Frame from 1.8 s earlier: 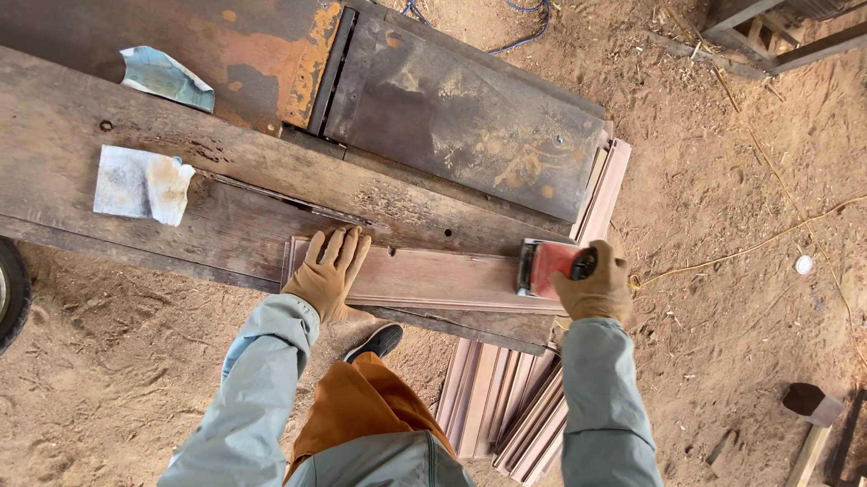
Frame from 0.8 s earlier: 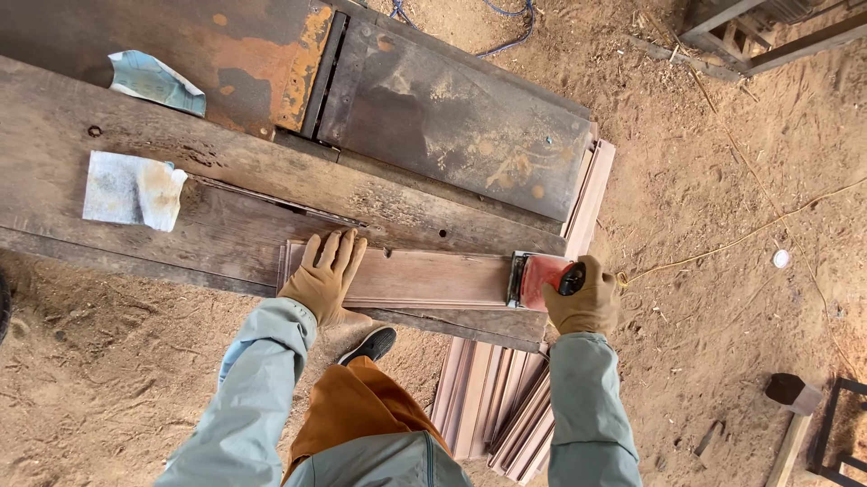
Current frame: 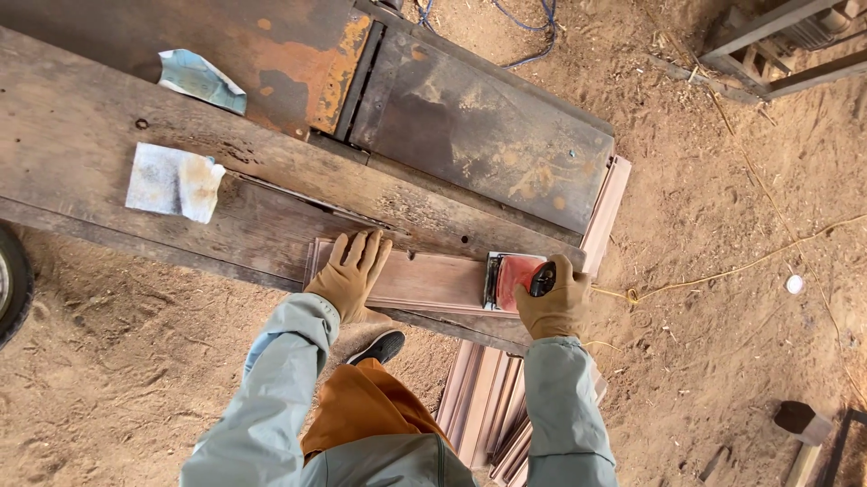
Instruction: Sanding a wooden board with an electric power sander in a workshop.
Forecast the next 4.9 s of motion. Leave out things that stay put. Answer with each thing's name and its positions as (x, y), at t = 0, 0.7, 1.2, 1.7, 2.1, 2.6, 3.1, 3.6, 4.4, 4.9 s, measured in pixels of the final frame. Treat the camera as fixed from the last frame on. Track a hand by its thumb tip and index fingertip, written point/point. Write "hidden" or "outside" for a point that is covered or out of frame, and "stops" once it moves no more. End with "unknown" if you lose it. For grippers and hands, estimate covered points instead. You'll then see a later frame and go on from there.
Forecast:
red and black electric sander: (518, 281) (462, 275) (443, 294) (516, 306) (587, 298) (554, 285) (546, 286) (568, 296) (567, 428) hidden
pale wooden board with notch: (443, 283) (450, 281) (448, 281) (448, 279) (444, 281) (440, 281) (449, 289) (453, 297) (449, 297) (437, 300)
left hand: (392, 320)/(384, 238) (389, 320)/(383, 240) (375, 301)/(384, 239) (389, 316)/(383, 237) (390, 319)/(382, 238) (388, 320)/(382, 239) (379, 298)/(387, 245) (388, 336)/(384, 252) (385, 334)/(384, 256) (343, 322)/(333, 254)
right hand: (519, 285)/(547, 260) (462, 279)/(485, 249) (439, 309)/(461, 273) (522, 313)/(545, 288) (590, 306)/(626, 284) (560, 291)/(592, 265) (546, 289)/(579, 265) (563, 298)/(606, 283) (573, 447)/(607, 441) unknown

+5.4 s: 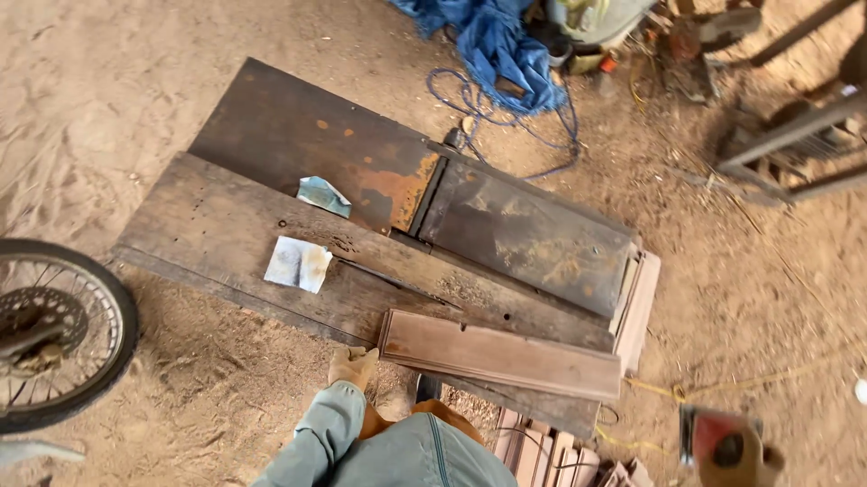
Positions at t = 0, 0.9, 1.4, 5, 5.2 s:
left hand: (377, 348)/(366, 353) (405, 347)/(390, 340) (392, 342)/(391, 345) (591, 389)/(580, 367) (586, 362)/(582, 358)

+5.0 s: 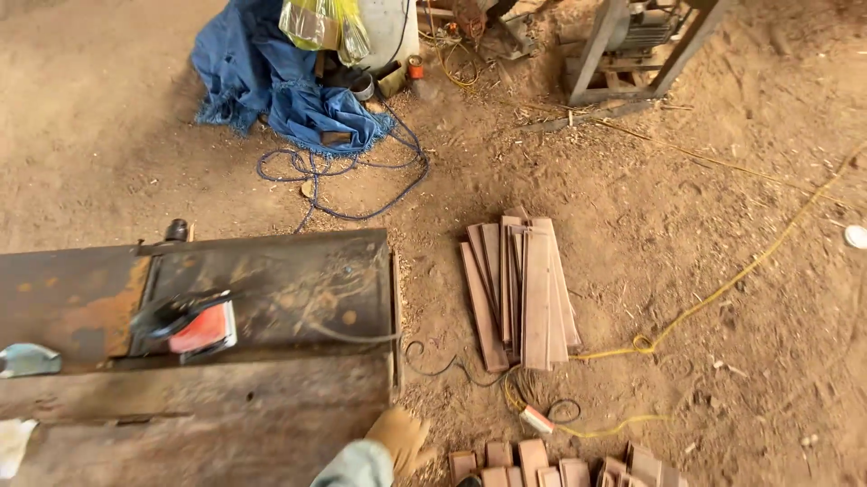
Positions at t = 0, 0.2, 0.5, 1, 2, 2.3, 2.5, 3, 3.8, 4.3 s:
reddish-brown wooden board: (496, 478) (496, 478) (496, 478) (496, 478) outside outside outside outside outside outside
left hand: (433, 455)/(419, 428) (431, 417)/(426, 413) outside outside unknown

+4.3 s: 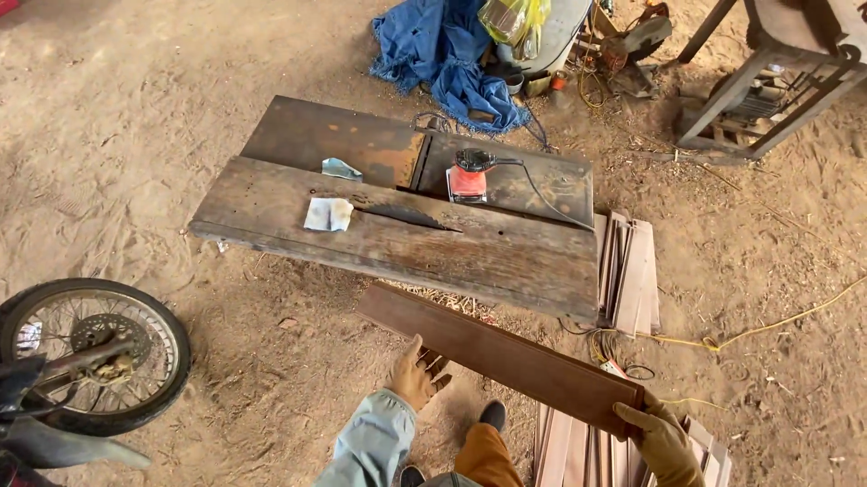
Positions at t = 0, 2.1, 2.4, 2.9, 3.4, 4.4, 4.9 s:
red and black electric sander: (469, 176) (469, 176) (469, 176) (469, 176) (462, 165) (619, 261) (559, 221)
reddish-brown wooden board: (499, 357) (490, 157) (490, 157) (483, 243) (491, 248) (486, 223) (472, 234)
right hand: (619, 402)/(612, 385) (693, 104)/(698, 95) (658, 118)/(659, 114) (487, 154)/(488, 122) (463, 158)/(457, 136) (614, 238)/(644, 224) (563, 208)/(580, 191)

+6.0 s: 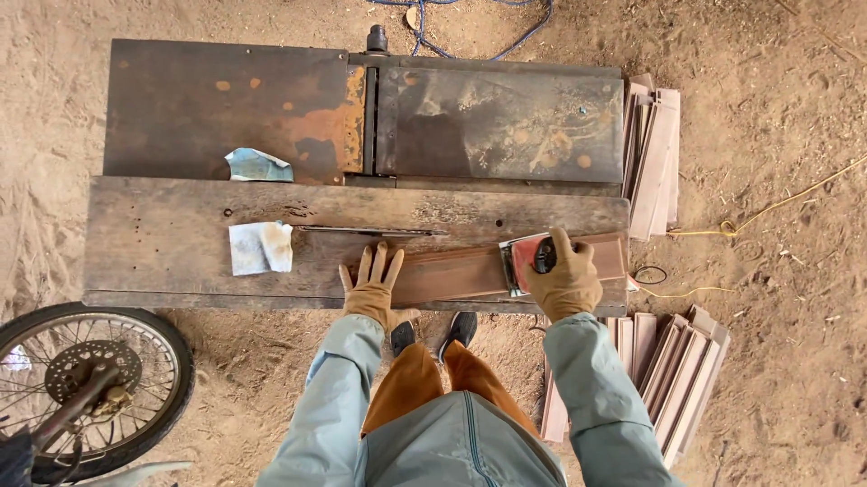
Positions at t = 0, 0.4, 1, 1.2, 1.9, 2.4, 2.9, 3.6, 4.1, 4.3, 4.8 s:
red and black electric sander: (530, 262) (457, 264) (471, 264) (527, 252) (583, 242) (496, 250) (460, 257) (609, 246) (597, 243) (577, 244) (488, 257)
left hand: (418, 315)/(398, 248) (408, 317)/(380, 243) (389, 295)/(385, 238) (387, 294)/(387, 237) (425, 305)/(385, 235) (420, 308)/(383, 237) (413, 303)/(387, 237) (412, 300)/(392, 237) (430, 303)/(394, 240) stops
right hand: (527, 264)/(549, 230) (448, 254)/(475, 231) (455, 257)/(477, 241) (515, 242)/(543, 225) (581, 244)/(609, 212) (496, 245)/(512, 220) (449, 254)/(467, 229) (602, 251)/(632, 218) (597, 243)/(622, 213) (576, 246)/(601, 211) (491, 254)/(506, 221)

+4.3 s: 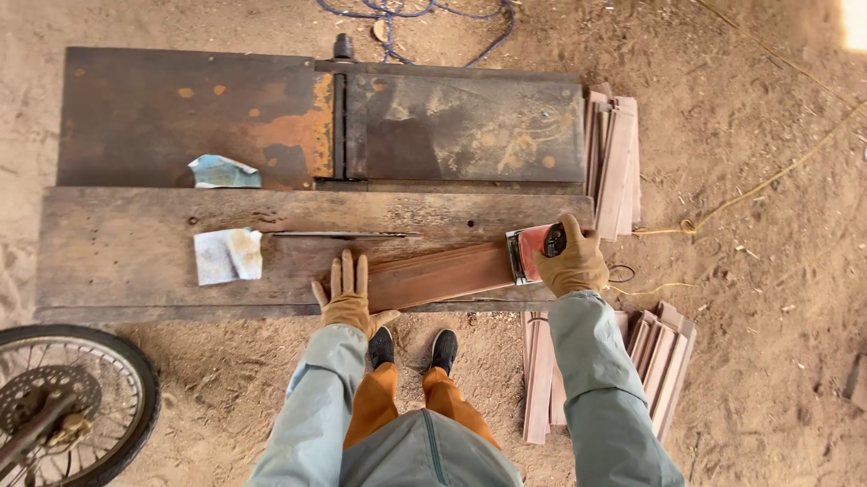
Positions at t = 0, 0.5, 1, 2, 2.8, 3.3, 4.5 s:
red and black electric sander: (536, 252) (456, 266) (404, 273) (475, 258) (567, 243) (527, 255) (367, 293)
reddish-brown wooden board: (462, 271) (464, 274) (462, 275) (455, 269) (461, 265) (460, 269) (427, 283)
left hand: (400, 318)/(361, 255) (398, 322)/(357, 258) (397, 321)/(356, 259) (392, 318)/(352, 256) (398, 317)/(357, 254) (397, 318)/(355, 256) (333, 338)/(308, 288)
right hand: (537, 253)/(559, 220) (455, 264)/(468, 232) (403, 274)/(413, 240) (463, 251)/(489, 233) (569, 243)/(592, 211) (528, 258)/(550, 223) (363, 297)/(380, 257)

